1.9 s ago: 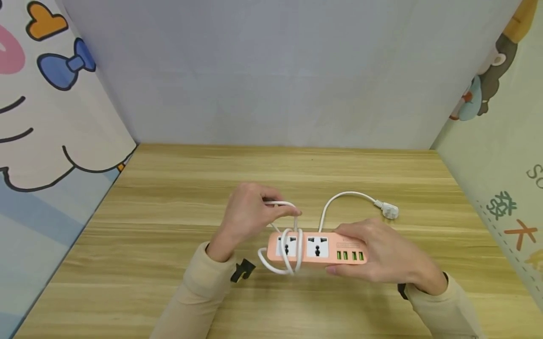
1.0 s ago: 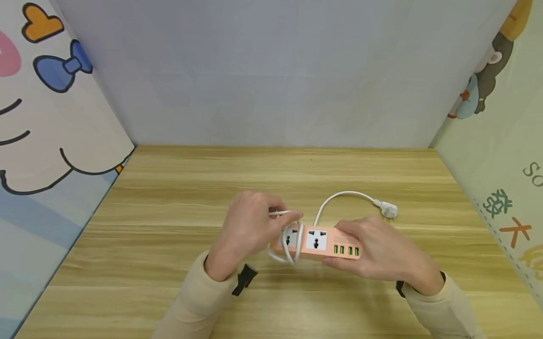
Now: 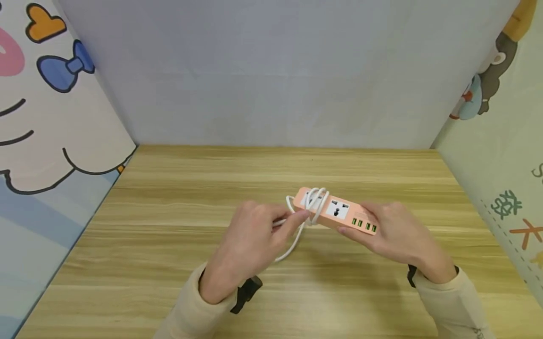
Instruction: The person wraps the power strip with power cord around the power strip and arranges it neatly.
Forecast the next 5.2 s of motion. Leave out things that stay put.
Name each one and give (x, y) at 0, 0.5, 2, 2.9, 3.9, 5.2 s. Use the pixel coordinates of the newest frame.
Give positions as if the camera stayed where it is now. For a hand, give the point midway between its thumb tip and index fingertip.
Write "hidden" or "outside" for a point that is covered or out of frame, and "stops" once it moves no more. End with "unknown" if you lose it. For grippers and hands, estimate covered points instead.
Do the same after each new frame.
pink power strip with white cord: (337, 211) (352, 202) (361, 201) (359, 213) (354, 232) (329, 259)
left hand: (296, 223) (297, 235) (311, 248) (301, 240) (292, 226) (291, 222)
right hand: (342, 226) (356, 217) (362, 214) (358, 224) (356, 239) (338, 270)

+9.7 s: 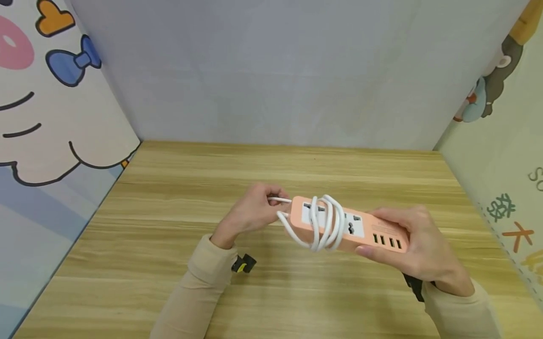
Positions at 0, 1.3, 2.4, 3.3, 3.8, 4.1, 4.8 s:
pink power strip with white cord: (351, 227) (334, 249) (339, 218) (344, 208) (365, 190) (366, 193) (361, 214)
left hand: (286, 207) (282, 209) (299, 213) (314, 224) (328, 231) (320, 246) (304, 249)
right hand: (351, 236) (341, 255) (344, 230) (347, 220) (363, 200) (363, 202) (359, 224)

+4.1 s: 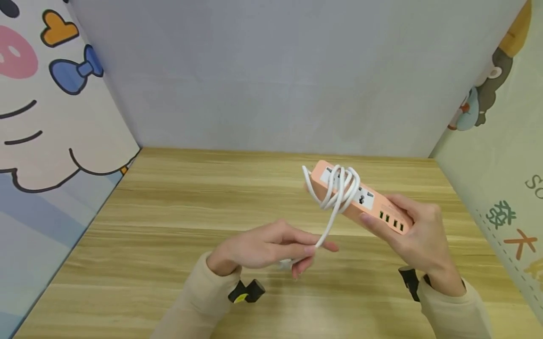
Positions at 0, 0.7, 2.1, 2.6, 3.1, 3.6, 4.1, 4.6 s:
pink power strip with white cord: (361, 200) (357, 221) (345, 253) (335, 264) (332, 264) (327, 262) (323, 259) (324, 246)
left hand: (317, 252) (301, 255) (279, 227) (286, 226) (286, 222) (288, 221) (292, 221) (297, 224)
right hand: (359, 208) (355, 230) (342, 254) (339, 268) (337, 270) (335, 269) (329, 265) (334, 255)

